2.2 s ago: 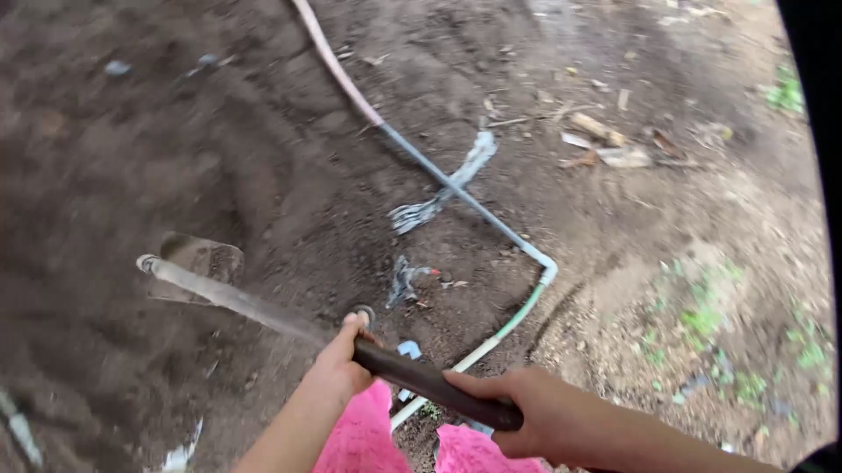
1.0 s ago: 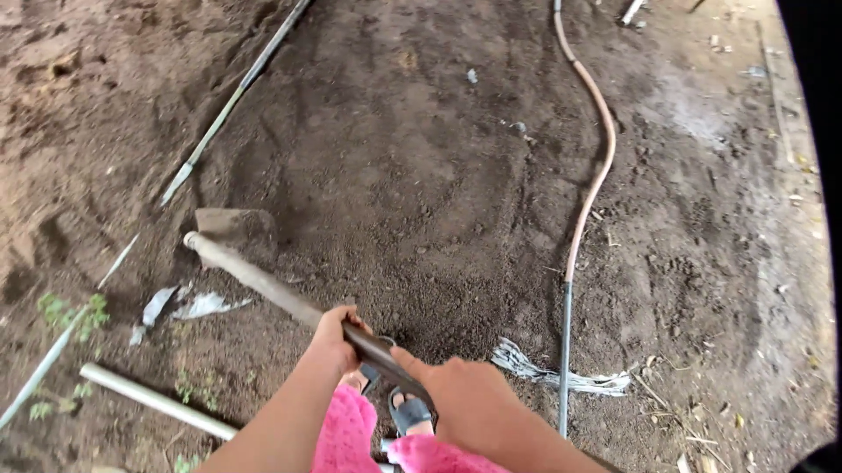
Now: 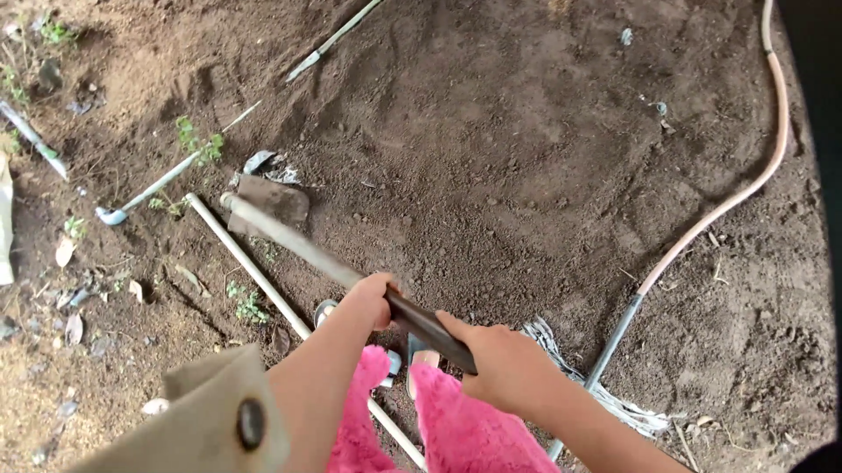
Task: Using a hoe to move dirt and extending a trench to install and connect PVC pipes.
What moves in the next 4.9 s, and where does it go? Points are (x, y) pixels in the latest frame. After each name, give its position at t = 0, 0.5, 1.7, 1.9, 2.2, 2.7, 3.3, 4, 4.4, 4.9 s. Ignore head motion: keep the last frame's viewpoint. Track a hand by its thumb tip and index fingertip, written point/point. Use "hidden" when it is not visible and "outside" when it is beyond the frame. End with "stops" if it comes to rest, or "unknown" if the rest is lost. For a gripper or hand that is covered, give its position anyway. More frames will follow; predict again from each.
long wooden-handled hoe: (358, 282) (310, 279) (157, 229) (133, 202) (127, 201) (87, 217) (101, 214) (43, 148) (127, 123) (8, 113)
left hand: (394, 279)/(382, 291) (362, 269)/(352, 275) (217, 219)/(212, 227) (186, 196)/(182, 203) (184, 194)/(180, 200) (151, 192)/(156, 201) (148, 203)/(146, 206) (108, 166)/(97, 174) (172, 146)/(182, 142) (47, 152)/(65, 151)
right hand: (474, 376)/(436, 312) (462, 365)/(414, 302) (217, 105)/(183, 144) (195, 71)/(147, 108) (166, 61)/(129, 105) (117, 67)/(92, 116) (143, 69)/(123, 105) (115, 3)/(111, 56) outside/(164, 31) outside/(86, 26)

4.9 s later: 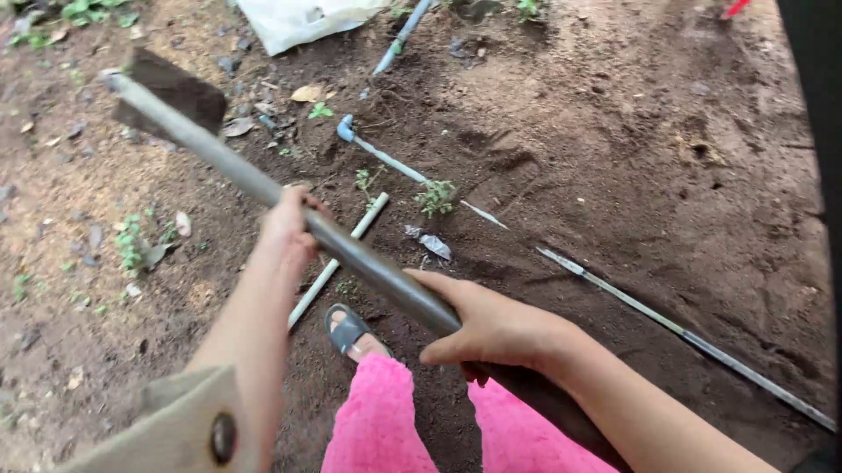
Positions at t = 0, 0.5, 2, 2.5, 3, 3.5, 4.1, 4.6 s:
long wooden-handled hoe: (292, 208) (364, 267) (383, 280) (301, 222) (383, 302) (322, 220) (325, 251) (392, 300)
left hand: (305, 187)/(311, 201) (390, 258)/(391, 265) (400, 268)/(396, 277) (319, 207)/(312, 215) (408, 288)/(405, 299) (328, 203)/(324, 213) (346, 229)/(337, 242) (415, 277)/(408, 295)
right hand: (422, 356)/(404, 276) (509, 406)/(464, 334) (553, 427)/(485, 347) (467, 358)/(411, 278) outside/(495, 379) (438, 341)/(427, 277) (470, 397)/(444, 316) (549, 448)/(505, 368)

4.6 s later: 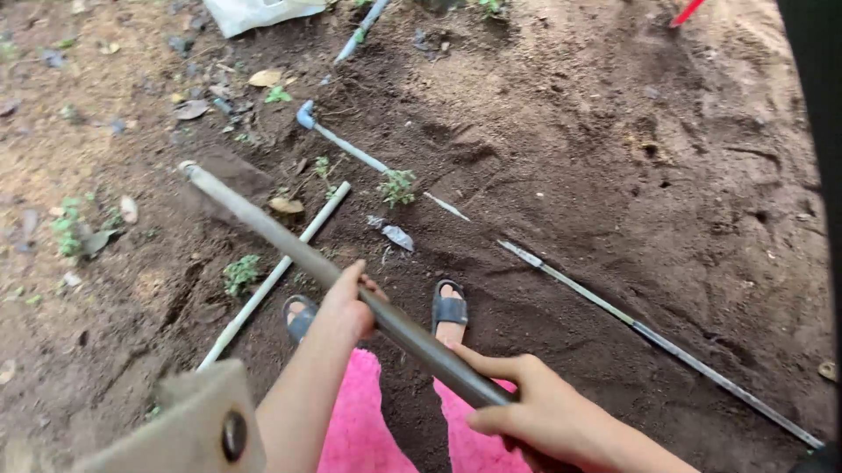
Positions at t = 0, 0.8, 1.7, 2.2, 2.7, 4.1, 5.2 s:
long wooden-handled hoe: (337, 280) (300, 289) (272, 311) (172, 259) (191, 320) (259, 328) (246, 339)
left hand: (367, 262)/(358, 278) (331, 270)/(328, 288) (323, 301)/(313, 307) (219, 246)/(210, 253) (253, 316)/(237, 321) (313, 317)/(298, 320) (297, 306)/(284, 319)
right hand: (476, 423)/(443, 347) (437, 414)/(404, 343) outside/(377, 393) (290, 391)/(259, 311) outside/(290, 396) outside/(345, 410) outside/(343, 387)

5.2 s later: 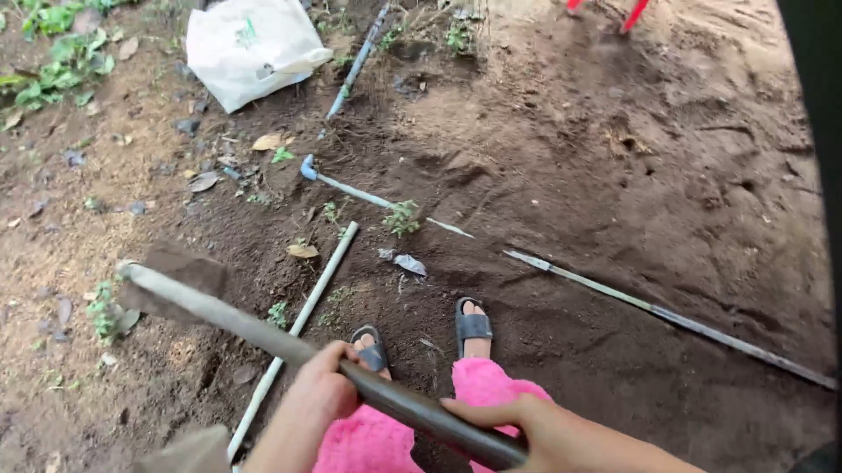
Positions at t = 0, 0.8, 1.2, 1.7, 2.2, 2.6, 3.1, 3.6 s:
long wooden-handled hoe: (318, 360) (333, 354) (262, 300) (302, 308) (339, 311) (334, 280) (374, 316) (308, 252)
left hand: (351, 332)/(342, 344) (368, 332)/(353, 343) (287, 278)/(279, 293) (333, 286)/(327, 301) (364, 300)/(361, 312) (359, 263)/(348, 277) (402, 304)/(391, 315) (338, 239)/(322, 249)
right hand: (480, 471)/(412, 387) (463, 445)/(405, 401) (407, 397)/(349, 331) (457, 443)/(404, 358) (461, 421)/(420, 356) (488, 418)/(428, 336) (504, 450)/(457, 367) (456, 362)/(400, 292)

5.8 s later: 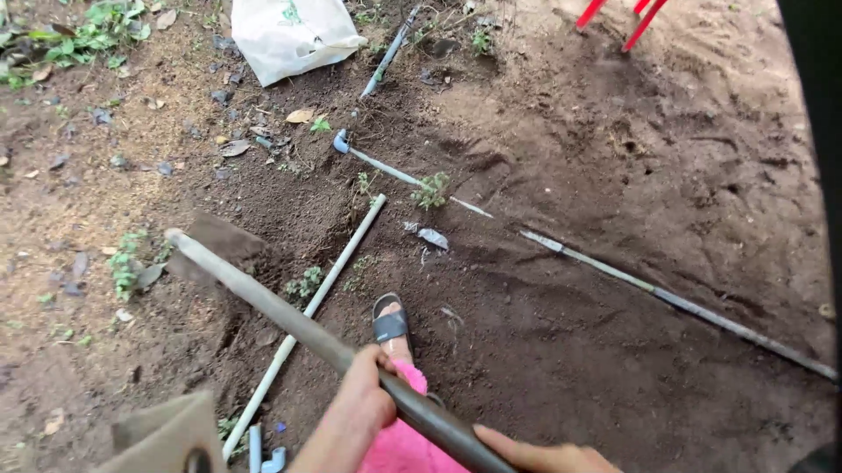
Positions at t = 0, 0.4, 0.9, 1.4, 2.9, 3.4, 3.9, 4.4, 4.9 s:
long wooden-handled hoe: (355, 365) (290, 369) outside outside (287, 448) (333, 456) (346, 426) (343, 424) (416, 449)
left hand: (392, 351)/(379, 360) (316, 341)/(302, 350) (345, 435)/(334, 444) (369, 462)/(358, 460) (321, 411)/(311, 418) (362, 413)/(353, 420) (367, 387)/(359, 394) (359, 386)/(350, 395) (420, 419)/(413, 430)

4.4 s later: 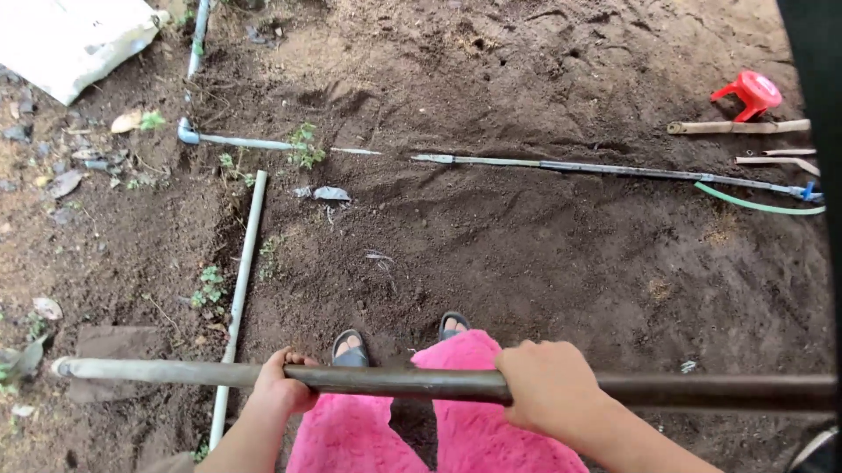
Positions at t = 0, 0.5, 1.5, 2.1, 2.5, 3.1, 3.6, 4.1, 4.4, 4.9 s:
long wooden-handled hoe: (279, 377) (367, 371) (368, 400) (358, 410) (305, 399) (368, 417) (260, 424) (285, 433) (252, 451) (249, 442)
left hand: (295, 346)/(287, 356) (370, 350)/(366, 361) (381, 369)/(372, 381) (371, 387)/(368, 397) (316, 377)/(322, 381) (386, 386)/(381, 395) (281, 403)/(275, 410) (299, 402)/(307, 405) (270, 425)/(274, 425) (281, 405)/(271, 417)
right hand: (520, 402)/(518, 387) (611, 377)/(622, 366) (611, 401)/(619, 397) (608, 412)/(614, 412) (559, 376)/(552, 369) unknown

